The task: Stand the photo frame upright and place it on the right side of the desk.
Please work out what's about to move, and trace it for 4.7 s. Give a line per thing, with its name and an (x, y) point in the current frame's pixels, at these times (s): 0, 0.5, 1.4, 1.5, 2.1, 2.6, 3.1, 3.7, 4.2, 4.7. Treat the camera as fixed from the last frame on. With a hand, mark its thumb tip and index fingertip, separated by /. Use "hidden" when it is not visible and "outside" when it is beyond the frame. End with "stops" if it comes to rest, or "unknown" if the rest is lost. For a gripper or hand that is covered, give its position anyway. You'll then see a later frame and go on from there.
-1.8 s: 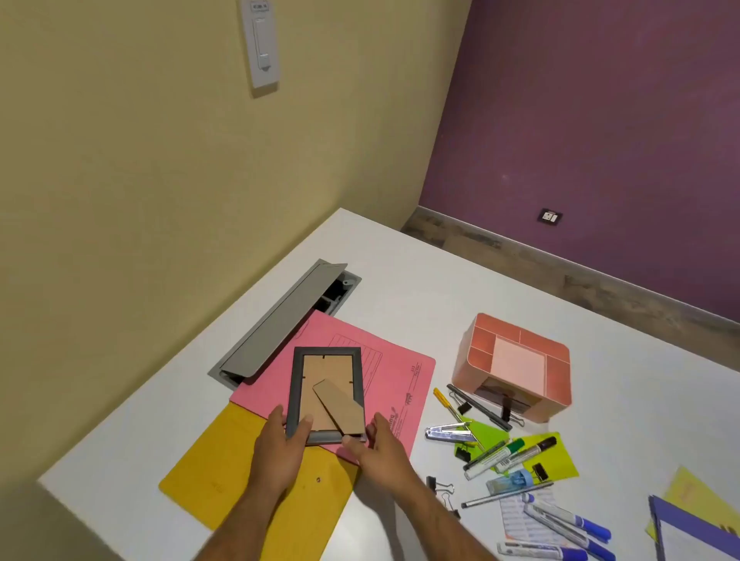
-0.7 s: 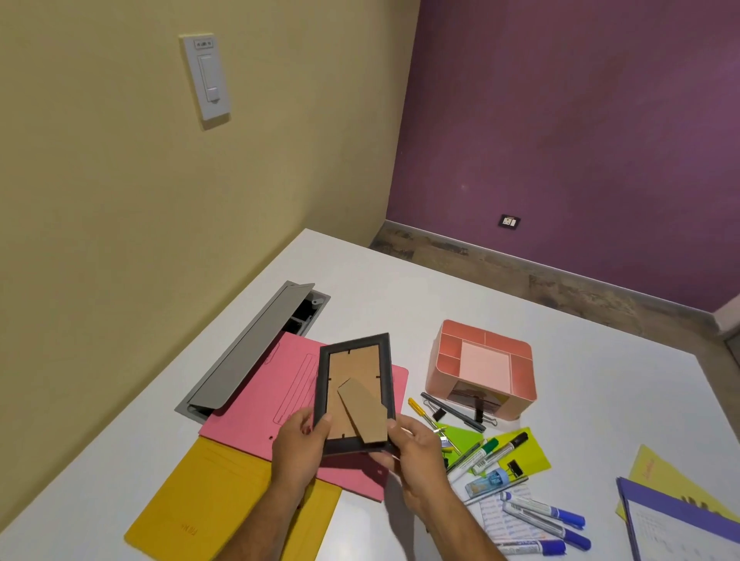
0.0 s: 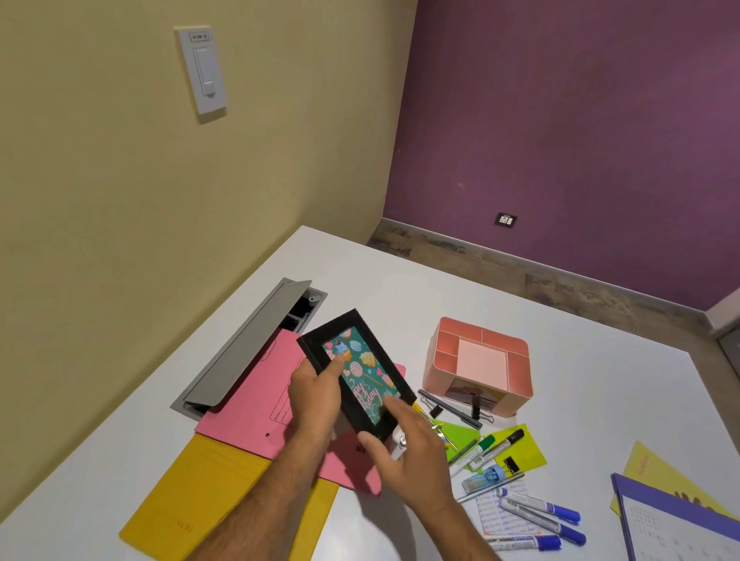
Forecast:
black photo frame: (361, 375) (366, 405) (529, 400) (576, 399) outside (728, 375) (713, 362) stops
left hand: (338, 355)/(339, 361) (331, 362)/(345, 369) (466, 346)/(469, 379) (509, 360)/(502, 390) (615, 420)/(606, 403) (612, 427)/(594, 396) (611, 435)/(589, 402) (612, 433)/(590, 401) (619, 431)/(595, 396) (640, 437)/(601, 423)
right hand: (363, 433)/(383, 398) (386, 419)/(380, 405) (527, 429)/(531, 407) (586, 424)/(586, 407) outside (722, 388)/(730, 387) (709, 375)/(717, 371) (706, 374)/(711, 371) (730, 392)/outside outside

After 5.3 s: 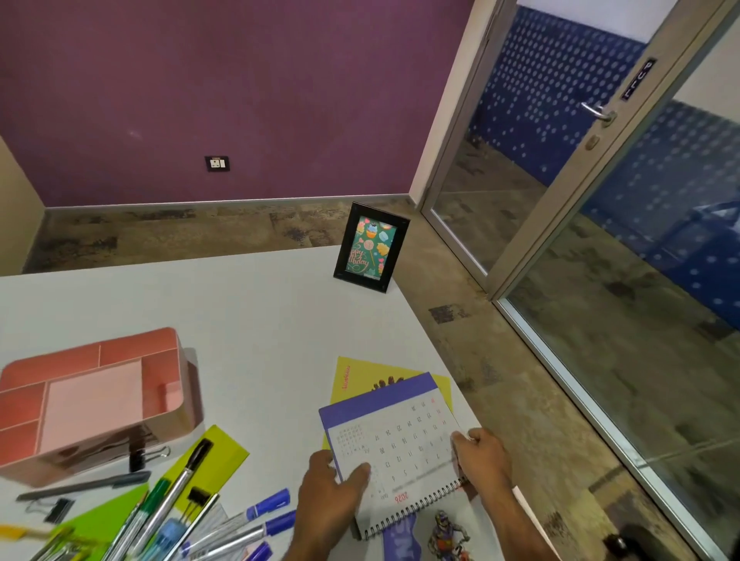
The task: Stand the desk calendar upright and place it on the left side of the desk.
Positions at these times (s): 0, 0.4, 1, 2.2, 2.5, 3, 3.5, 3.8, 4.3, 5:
spiral desk calendar: (395, 451) (397, 446) (337, 419) (183, 464) (148, 486) (133, 481) (126, 494) (100, 498) (40, 503) outside
left hand: (367, 464)/(336, 456) (359, 464)/(352, 477) (194, 454)/(263, 489) outside outside outside outside outside outside outside
right hand: (451, 435)/(461, 438) (457, 438)/(457, 427) (383, 418)/(389, 386) (222, 511)/(228, 469) (201, 512)/(227, 465) (197, 496)/(227, 462) (189, 495)/(208, 471) (190, 472)/(188, 461) (159, 474)/(140, 447) outside

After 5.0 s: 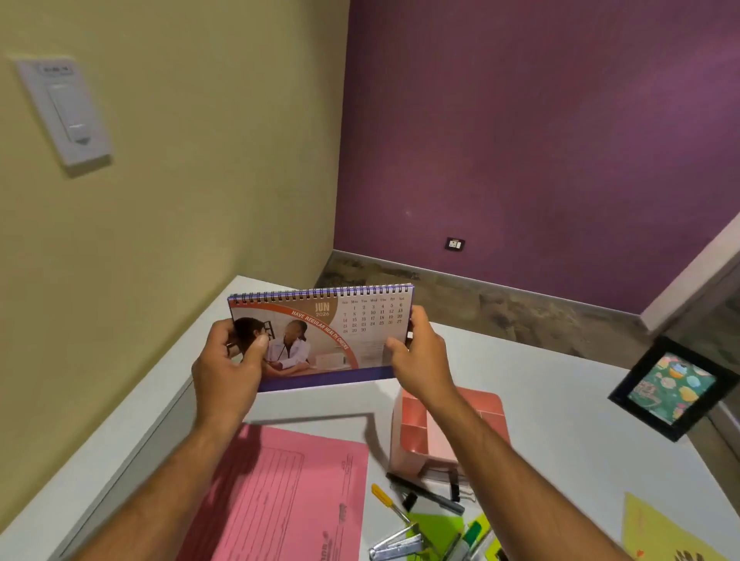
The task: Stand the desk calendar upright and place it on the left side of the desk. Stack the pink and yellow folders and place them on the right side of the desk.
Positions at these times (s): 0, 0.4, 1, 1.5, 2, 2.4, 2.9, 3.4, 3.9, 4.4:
spiral desk calendar: (321, 337) (264, 278) (250, 288) stops
pink folder: (283, 500) (283, 500) (283, 500) (283, 500) (283, 500) (283, 500) (283, 500) (283, 500) (231, 553) outside
left hand: (261, 332)/(250, 321) (216, 276)/(206, 270) (211, 289)/(200, 285) (211, 289)/(198, 287) (223, 286)/(204, 280) (287, 334)/(263, 303) (300, 456)/(268, 398) (232, 541)/(189, 492) outside outside
right hand: (391, 335)/(392, 310) (319, 282)/(319, 264) (296, 291)/(292, 271) (298, 295)/(301, 279) (310, 293)/(328, 272) (333, 330)/(362, 290) (358, 451)/(392, 394) (341, 541)/(372, 495) outside outside

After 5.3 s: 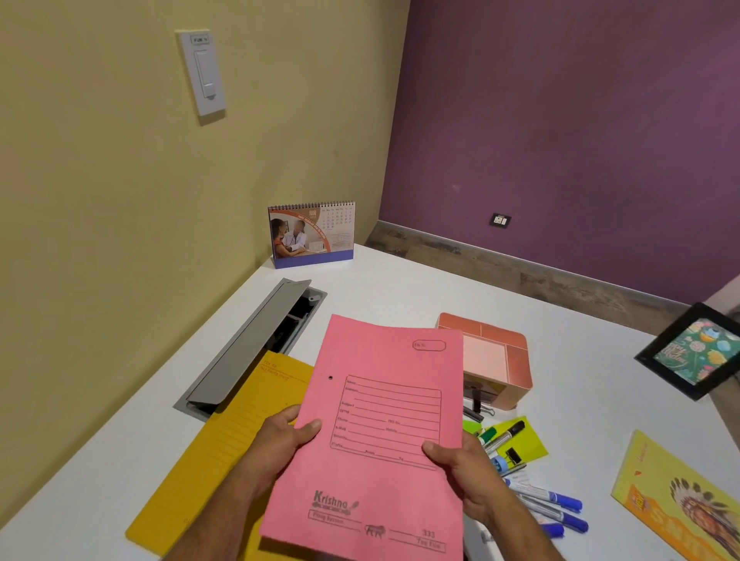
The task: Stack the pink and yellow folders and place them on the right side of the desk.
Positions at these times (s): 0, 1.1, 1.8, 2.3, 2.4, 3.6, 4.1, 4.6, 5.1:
pink folder: (379, 430) (436, 438) (480, 429) (500, 445) (504, 450) hidden hidden (429, 555) (438, 525)
yellow folder: (231, 457) (282, 456) (296, 457) (304, 468) (306, 464) hidden (562, 467) (545, 447) (519, 439)
left hand: (320, 421)/(323, 414) (302, 471)/(288, 427) (351, 530)/(340, 457) (354, 496)/(365, 433) (350, 493)/(359, 444) unknown
right hand: (423, 454)/(419, 433) (469, 463)/(475, 439) (512, 468)/(519, 444) (540, 488)/(550, 458) (547, 496)/(554, 461) unknown

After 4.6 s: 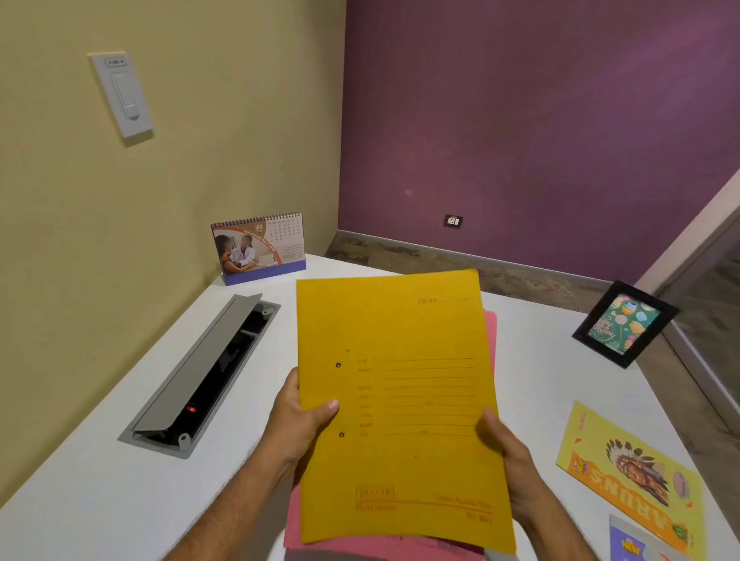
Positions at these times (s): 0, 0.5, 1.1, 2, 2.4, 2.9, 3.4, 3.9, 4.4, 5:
pink folder: (387, 547) (392, 516) (323, 353) (345, 312) hidden hidden hidden hidden hidden hidden
yellow folder: (399, 407) (384, 403) (358, 431) (377, 410) (481, 375) (569, 353) (549, 334) (526, 343) stops
left hand: (336, 402)/(326, 368) (330, 408)/(307, 372) (294, 408)/(282, 379) (317, 431)/(307, 404) (424, 361)/(415, 334) (514, 340)/(515, 325) (508, 322)/(494, 312) (487, 336)/(475, 329) (505, 345)/(477, 315) (587, 426)/(543, 417)
right hand: (498, 399)/(451, 393) (435, 459)/(444, 435) (409, 475)/(439, 448) (426, 457)/(443, 439) (528, 422)/(535, 397) (618, 387)/(617, 371) (584, 356)/(587, 346) (560, 362)/(567, 357) (572, 355)/(589, 360) (637, 472)/(637, 439)

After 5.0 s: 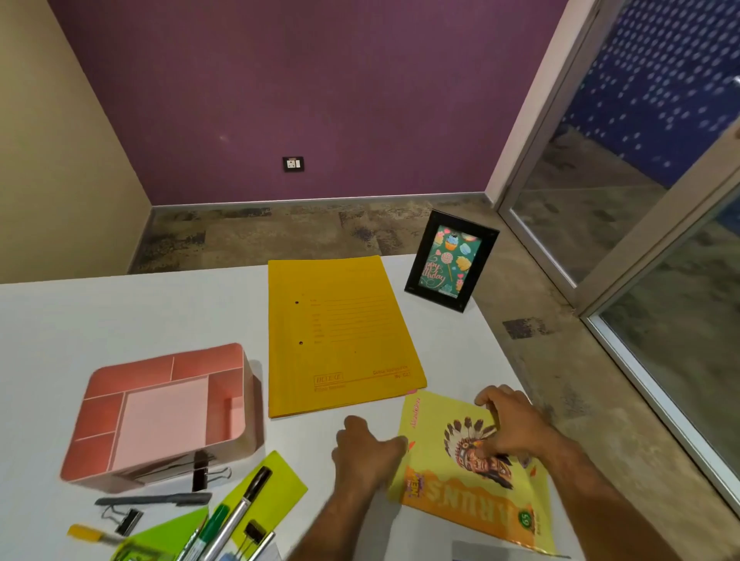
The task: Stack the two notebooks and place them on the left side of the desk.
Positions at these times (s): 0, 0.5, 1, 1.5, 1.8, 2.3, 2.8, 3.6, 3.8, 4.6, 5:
yellow notebook with headdress picture: (476, 463) (484, 464) (489, 453) (458, 438) (416, 455) (339, 494) (316, 533) outside outside (96, 502) outside
grey notebook with motorbike picture: (497, 553) (497, 553) (497, 553) (497, 553) (497, 553) outside outside outside outside outside outside
left hand: (410, 438)/(368, 430) (432, 480)/(385, 455) (430, 488)/(414, 462) (418, 470)/(415, 442) (366, 462)/(364, 430) (286, 498)/(291, 467) (266, 535)/(252, 478) outside/(312, 519) outside/(294, 546) outside outside
right hand: (477, 461)/(476, 408) (490, 451)/(491, 417) (530, 436)/(527, 425) (502, 444)/(509, 415) (498, 462)/(511, 457) outside outside/(495, 540) outside/(382, 474) outside/(355, 474) outside outside

